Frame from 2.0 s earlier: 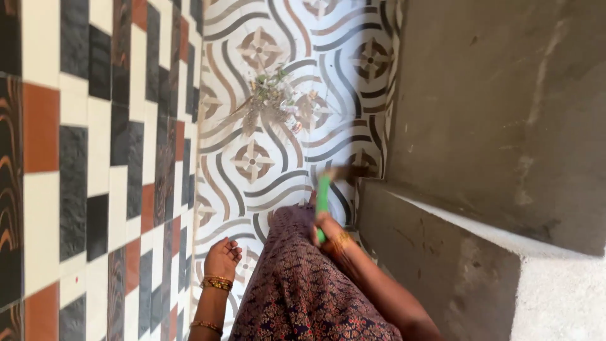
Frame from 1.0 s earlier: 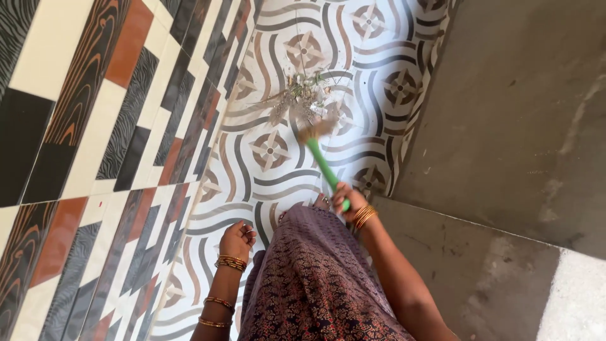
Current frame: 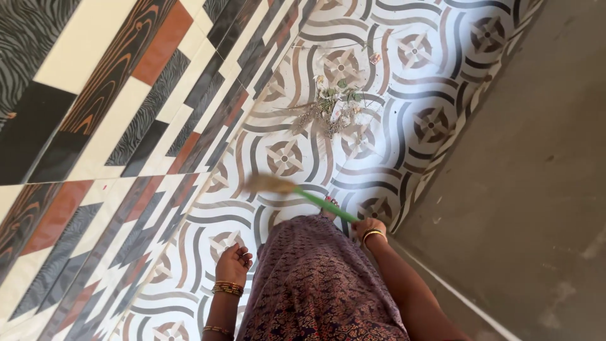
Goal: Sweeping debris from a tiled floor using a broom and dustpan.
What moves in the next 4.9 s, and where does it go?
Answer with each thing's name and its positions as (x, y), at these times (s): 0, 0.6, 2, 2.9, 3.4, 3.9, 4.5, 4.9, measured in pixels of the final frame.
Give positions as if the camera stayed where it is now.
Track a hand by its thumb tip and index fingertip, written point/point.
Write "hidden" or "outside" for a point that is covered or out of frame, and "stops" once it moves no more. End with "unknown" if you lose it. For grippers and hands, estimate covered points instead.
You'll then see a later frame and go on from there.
grass broom with green handle: (303, 192) (372, 97) (366, 115) (300, 213) (321, 123) (277, 207) (294, 122) (298, 126)
left hand: (235, 245)/(237, 248) (238, 251)/(240, 253) (244, 243)/(245, 245) (246, 245)/(249, 246) (239, 262)/(241, 263) (240, 257)/(242, 258) (201, 255)/(205, 256) (203, 218)/(206, 220)
right hand: (363, 232)/(355, 227) (392, 155)/(389, 145) (409, 157)/(408, 158) (370, 233)/(364, 233) (360, 173)/(356, 172) (350, 239)/(340, 236) (330, 168)/(326, 165) (337, 203)/(336, 200)

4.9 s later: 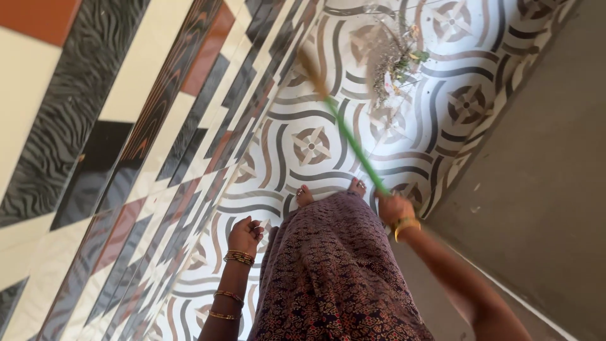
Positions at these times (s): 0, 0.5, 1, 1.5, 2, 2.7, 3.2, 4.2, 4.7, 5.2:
grass broom with green handle: (338, 118) (323, 122) (382, 58) (351, 165) (403, 64) (411, 138) (452, 53) (366, 115) (366, 118) (317, 159)
left hand: (248, 218)/(250, 219) (259, 218)/(260, 220) (288, 214)/(290, 215) (302, 181)/(302, 182) (290, 193)/(289, 195) (295, 182)/(295, 184) (288, 192)/(288, 195) (284, 197)/(285, 199) (287, 199)/(287, 201) (274, 210)/(274, 211)
right hand: (382, 199)/(380, 195) (383, 157)/(372, 153) (399, 126)/(393, 123) (412, 195)/(404, 194) (412, 129)/(406, 128) (470, 192)/(460, 191) (501, 105)/(494, 104) (419, 164)/(410, 157) (428, 185)/(419, 181) (380, 181)/(372, 176)

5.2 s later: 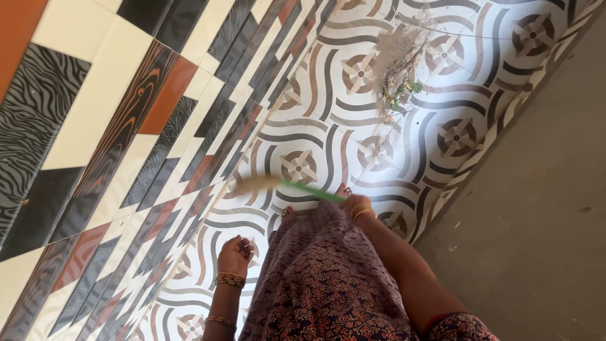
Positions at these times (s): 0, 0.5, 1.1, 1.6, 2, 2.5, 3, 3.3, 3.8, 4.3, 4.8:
grass broom with green handle: (294, 186) (373, 100) (398, 187) (454, 126) (384, 172) (422, 120) (380, 242) (385, 163) (408, 168) (400, 185) (424, 166)
left hand: (238, 237)/(239, 238) (242, 235)/(244, 237) (257, 208)/(259, 209) (260, 202)/(261, 204) (267, 183)/(269, 186) (256, 121)/(256, 126) (285, 115)/(285, 120) (275, 115)/(273, 120) (276, 106)/(274, 111) (263, 109)/(262, 113) (278, 100)/(277, 105)
right hand: (353, 212)/(346, 206) (380, 180)/(379, 177) (452, 259)/(444, 248) (491, 208)/(481, 204) (424, 246)/(415, 244) (421, 207)/(416, 200) (349, 280)/(349, 279) (351, 176)/(345, 178) (354, 225)/(361, 220) (375, 176)/(376, 177) (366, 229)/(373, 221)

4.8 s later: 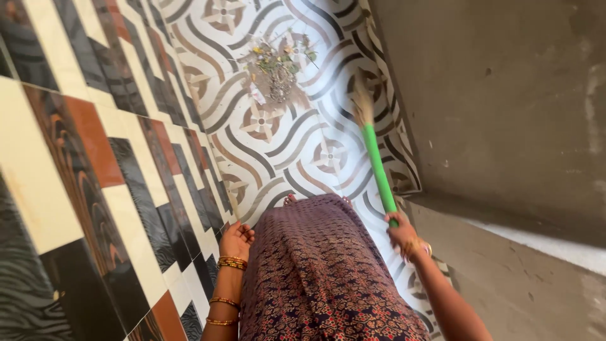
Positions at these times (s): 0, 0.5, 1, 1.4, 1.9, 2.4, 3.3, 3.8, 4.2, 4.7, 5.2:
grass broom with green handle: (372, 147) (316, 160) (338, 143) (292, 118) (312, 68) (247, 251) (200, 298) (237, 214) (230, 183) (244, 152) (188, 38)
left hand: (237, 222)/(240, 225) (227, 229)/(229, 229) (226, 227)/(230, 229) (237, 210)/(241, 212) (274, 197)/(278, 197) (224, 309)/(227, 308) outside outside outside/(222, 337) (200, 230)/(204, 230) (195, 183)/(199, 183)
right hand: (387, 228)/(385, 217) (312, 192)/(312, 192) (358, 197)/(358, 190) (322, 142)/(319, 135) (388, 132)/(381, 130) (299, 212)/(292, 219) (267, 289)/(266, 285) (293, 225)/(291, 223) (294, 215)/(294, 213) (292, 139)/(293, 142) (229, 37)/(231, 40)

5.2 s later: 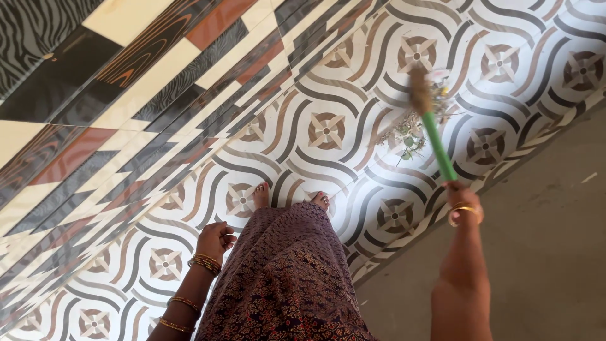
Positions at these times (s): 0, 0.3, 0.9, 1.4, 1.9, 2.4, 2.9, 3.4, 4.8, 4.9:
grass broom with green handle: (431, 125) (526, 152) (258, 226) (190, 285) (288, 269) outside (412, 276) (456, 287) (270, 245) (262, 239)
left hand: (223, 223)/(227, 225) (236, 204)/(239, 207) (154, 297)/(159, 297) outside outside outside outside outside (179, 215)/(181, 219) (165, 195)/(168, 202)
right hand: (453, 188)/(448, 188) (469, 199)/(469, 195) (306, 323)/(303, 313) (249, 338)/(245, 330) outside outside outside outside (313, 331)/(309, 314) (310, 297)/(314, 293)

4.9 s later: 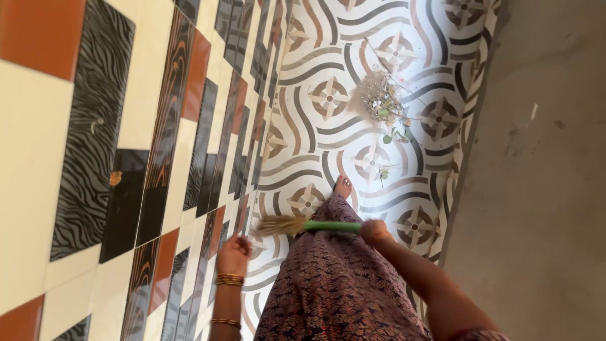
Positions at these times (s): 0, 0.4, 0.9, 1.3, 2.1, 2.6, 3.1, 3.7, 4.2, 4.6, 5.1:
grass broom with green handle: (312, 225) (319, 123) (352, 90) (337, 158) (368, 155) (405, 100) (411, 102) (396, 185) (405, 126) (400, 252) (421, 126)
left hand: (234, 235)/(239, 238) (152, 205)/(161, 207) (154, 203)/(161, 206) (159, 202)/(159, 205) (171, 187)/(172, 190) (213, 137)/(215, 141) (264, 92)/(264, 97) (283, 96)/(282, 101) (281, 96)/(279, 101) (273, 90)/(272, 95) (266, 34)/(269, 44)
right hand: (372, 233)/(373, 230) (375, 153)/(366, 154) (377, 163)/(370, 158) (390, 194)/(385, 194) (412, 206)/(408, 201) (444, 150)/(437, 153) (402, 190)/(400, 187) (376, 193)/(375, 197) (376, 182)/(372, 183) (380, 258)/(376, 261) (374, 162)/(377, 158)

